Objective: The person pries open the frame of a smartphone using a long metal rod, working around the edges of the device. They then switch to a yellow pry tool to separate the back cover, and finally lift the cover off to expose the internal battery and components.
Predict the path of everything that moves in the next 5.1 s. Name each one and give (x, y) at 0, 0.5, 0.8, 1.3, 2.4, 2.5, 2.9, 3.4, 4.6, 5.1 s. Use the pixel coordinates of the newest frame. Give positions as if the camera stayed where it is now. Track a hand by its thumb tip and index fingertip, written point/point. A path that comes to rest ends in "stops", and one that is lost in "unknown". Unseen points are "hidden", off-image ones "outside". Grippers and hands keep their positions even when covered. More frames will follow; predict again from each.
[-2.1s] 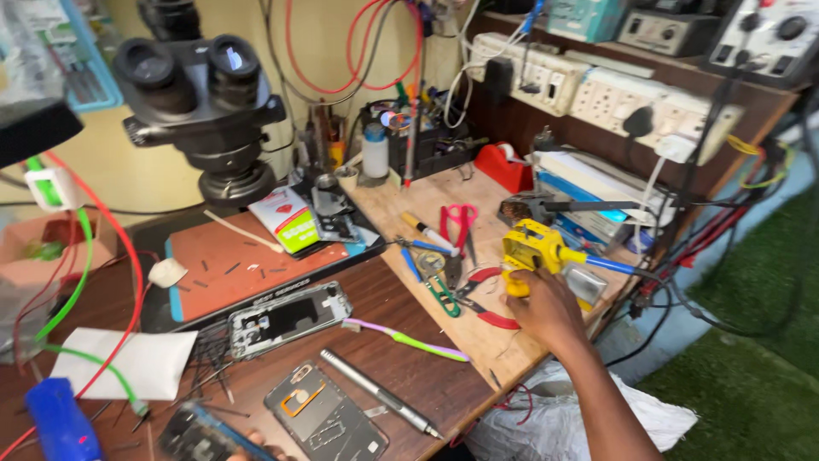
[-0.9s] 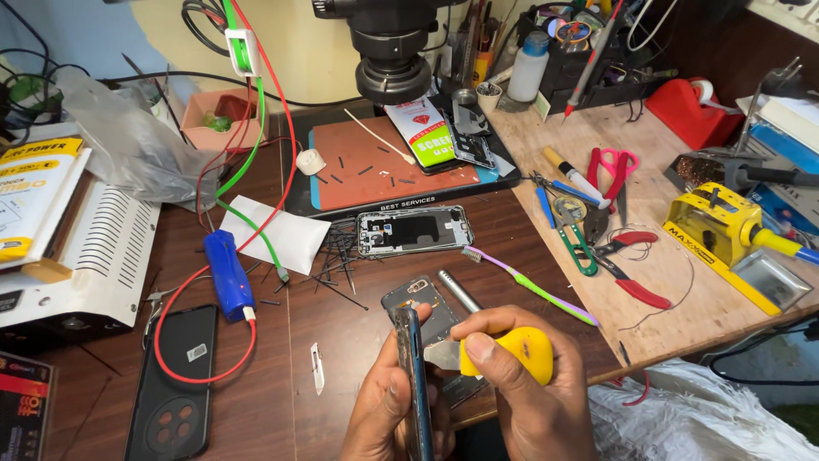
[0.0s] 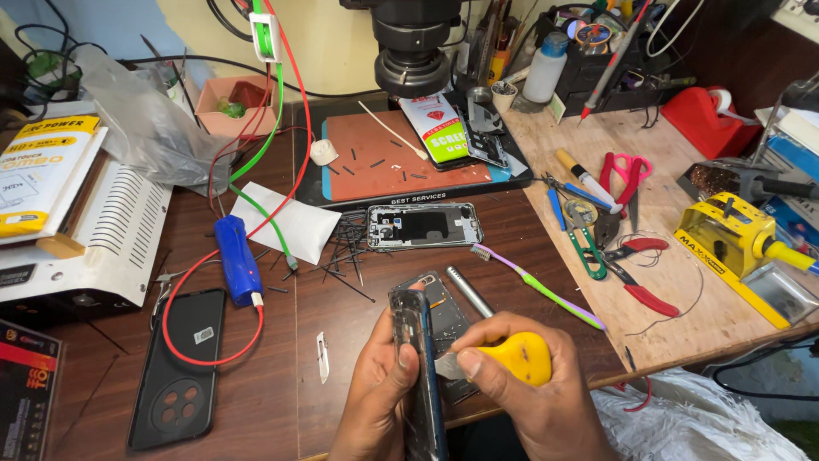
yellow pry tool: (512, 359) (525, 324) (525, 337) (528, 325) (527, 389) (526, 397) (526, 419) (529, 433) (516, 451) (505, 451)
smartphone body with battery: (417, 371) (439, 354) (435, 357) (438, 361) (435, 366) (432, 364) (430, 360) (432, 361) (413, 338) (412, 323)
blue phone back cover frame: (430, 371) (458, 352) (450, 355) (455, 361) (449, 366) (446, 364) (443, 360) (447, 361) (424, 336) (421, 319)
left hand: (412, 345)/(423, 293) (437, 303)/(454, 294) (432, 306)/(454, 288) (438, 312)/(454, 289) (431, 311)/(456, 288) (426, 312)/(451, 287) (425, 308)/(450, 282) (432, 310)/(450, 287) (399, 293)/(421, 282) (389, 282)/(411, 280)
right hand: (467, 363)/(467, 356) (493, 318)/(483, 310) (491, 334)/(486, 327) (497, 315)/(487, 311) (490, 382)/(482, 375) (488, 394)/(481, 384) (488, 414)/(486, 401) (488, 431)/(491, 419) (473, 427)/(478, 415) (465, 423)/(473, 406)

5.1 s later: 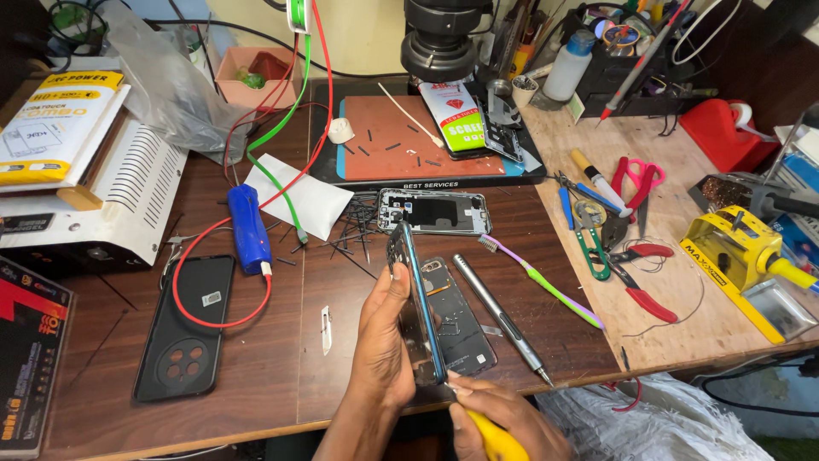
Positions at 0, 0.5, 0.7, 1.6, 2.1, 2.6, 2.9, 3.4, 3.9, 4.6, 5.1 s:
yellow pry tool: (495, 435) (489, 420) (491, 414) (519, 385) (524, 406) (513, 418) (516, 427) (510, 440) (525, 410) (515, 419) (526, 419)
right hand: (458, 406)/(468, 390) (452, 383)/(465, 370) (452, 376)/(468, 363) (477, 365)/(481, 349) (474, 383)/(478, 360) (466, 382)/(472, 365) (467, 388)/(476, 372) (463, 398)/(473, 381) (466, 389)/(471, 374) (471, 385)/(481, 368) (482, 387)/(492, 369)

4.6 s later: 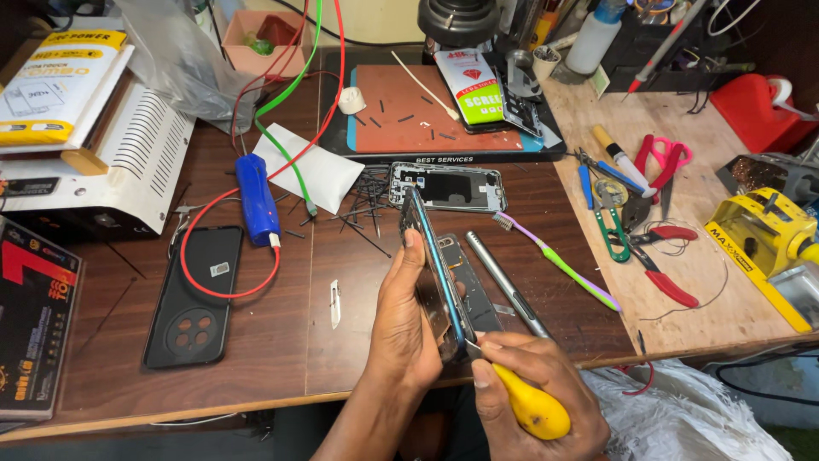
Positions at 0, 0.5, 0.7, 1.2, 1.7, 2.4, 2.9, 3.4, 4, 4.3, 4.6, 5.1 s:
yellow pry tool: (527, 398) (538, 398) (528, 395) (547, 403) (547, 402) (531, 399) (528, 386) (520, 403) (521, 395) (519, 389) (511, 386) (524, 401)
smartphone body with battery: (431, 277) (439, 284) (437, 281) (453, 291) (453, 293) (447, 290) (442, 289) (440, 285) (437, 282) (435, 276) (428, 276) (406, 287)
blue phone back cover frame: (440, 270) (450, 274) (448, 270) (465, 278) (464, 280) (458, 279) (453, 277) (450, 272) (452, 268) (452, 262) (444, 268) (409, 284)
left hand: (409, 233)/(433, 245) (415, 240)/(440, 242) (413, 234)/(436, 248) (430, 241)/(448, 253) (432, 242)/(449, 253) (424, 245)/(443, 258) (419, 243)/(440, 254) (413, 247)/(438, 252) (407, 251)/(428, 250) (404, 246)/(418, 233) (347, 259)/(425, 218) (391, 250)/(387, 221)
right hand: (482, 363)/(494, 345) (493, 365)/(505, 348) (482, 369)/(491, 354) (501, 368)/(513, 353) (503, 365)/(513, 348) (484, 372)/(492, 355) (481, 366)/(487, 353) (479, 376)/(489, 360) (480, 370)/(483, 358) (486, 368)/(486, 353) (493, 371)/(479, 355) (481, 378)/(487, 359)

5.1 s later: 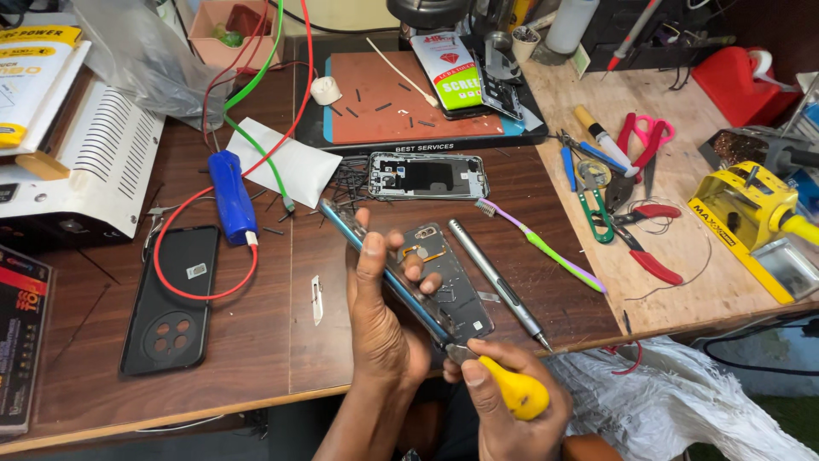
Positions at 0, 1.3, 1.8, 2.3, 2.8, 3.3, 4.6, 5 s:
yellow pry tool: (512, 385) (499, 400) (506, 387) (491, 402) (514, 364) (508, 374) (473, 402) (465, 398)
smartphone body with battery: (388, 278) (388, 289) (377, 289) (380, 287) (376, 284) (373, 286) (364, 299) (368, 294)
blue phone back cover frame: (390, 274) (391, 283) (379, 284) (383, 283) (381, 279) (377, 281) (365, 292) (370, 288)
left hand: (369, 240)/(367, 211) (366, 247)/(390, 267) (359, 253)/(353, 252) (364, 254)/(357, 250) (365, 251)/(347, 249) (360, 253)/(341, 249) (314, 295)/(329, 250) (339, 292)/(343, 256)
right hand: (468, 365)/(473, 346) (457, 360)/(473, 341) (457, 354)/(470, 333) (452, 359)/(468, 339) (463, 339)/(476, 323) (459, 349)/(471, 329) (429, 355)/(444, 343) (425, 344)/(441, 330)

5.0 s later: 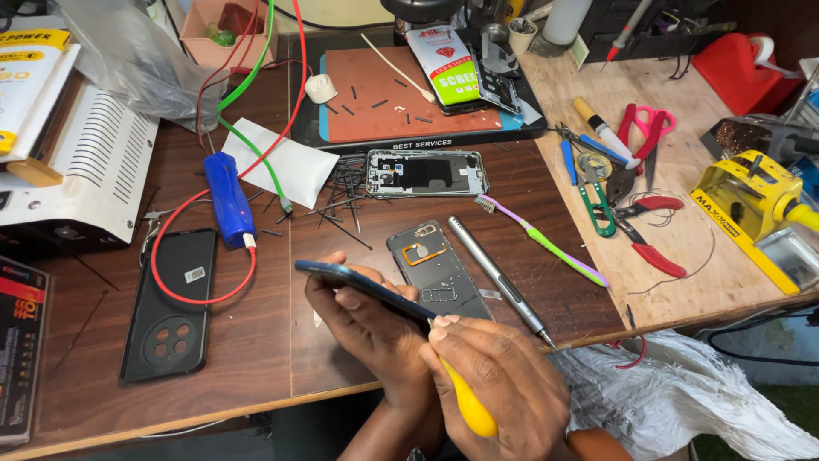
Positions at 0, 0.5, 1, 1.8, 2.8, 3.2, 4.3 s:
yellow pry tool: (468, 398) (465, 390) (471, 374) (539, 339) (571, 305) (553, 349) (590, 330)
smartphone body with battery: (369, 295) (376, 292) (374, 280) (409, 283) (431, 288) (442, 299) (468, 301)
blue phone back cover frame: (370, 288) (380, 281) (385, 266) (413, 263) (438, 266) (453, 276) (477, 291)
left hand: (339, 294)/(342, 256) (377, 304)/(364, 266) (385, 293)/(354, 252) (443, 289)/(373, 249) (469, 284)/(398, 249) (479, 295)/(434, 257) (491, 311)/(452, 294)
right hand: (427, 344)/(443, 330) (417, 340)/(437, 318) (421, 321)/(443, 302) (472, 293)/(496, 271) (505, 292)/(510, 263) (492, 314)/(504, 288) (516, 316)/(531, 289)

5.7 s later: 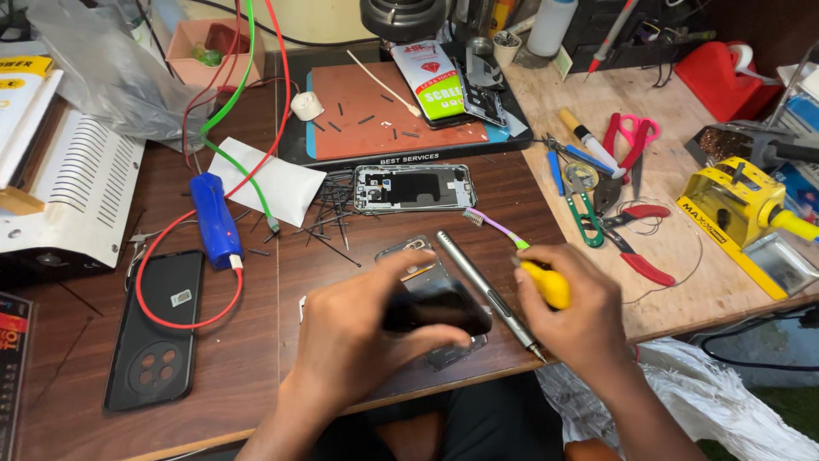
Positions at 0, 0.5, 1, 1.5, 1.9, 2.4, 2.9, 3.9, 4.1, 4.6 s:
yellow pry tool: (545, 282) (540, 282) (520, 290) stops
smartphone body with battery: (433, 302) (412, 313) (400, 295) (400, 298) (404, 299) (409, 302) (405, 306) (374, 315) (373, 318) (366, 325)
blue phone back cover frame: (443, 287) (416, 310) (406, 293) (409, 292) (415, 291) (421, 293) (422, 297) (425, 273) (424, 273) (448, 274)
left hand: (457, 337)/(422, 261) (377, 246)/(417, 238) (401, 248)/(395, 253) (401, 247)/(385, 260) (405, 254)/(389, 241) (418, 268)/(395, 251) (418, 272)/(391, 249) (327, 277)/(392, 253) (325, 278)/(388, 253) (296, 284)/(368, 216)
right hand: (523, 272)/(527, 258) (523, 276)/(521, 259) (455, 379)/(444, 333) (462, 365)/(448, 323) (469, 359)/(454, 319) (475, 356)/(461, 320) (482, 349)/(471, 313) (488, 347)/(477, 309) (484, 341)/(474, 306) (478, 325)/(483, 300)

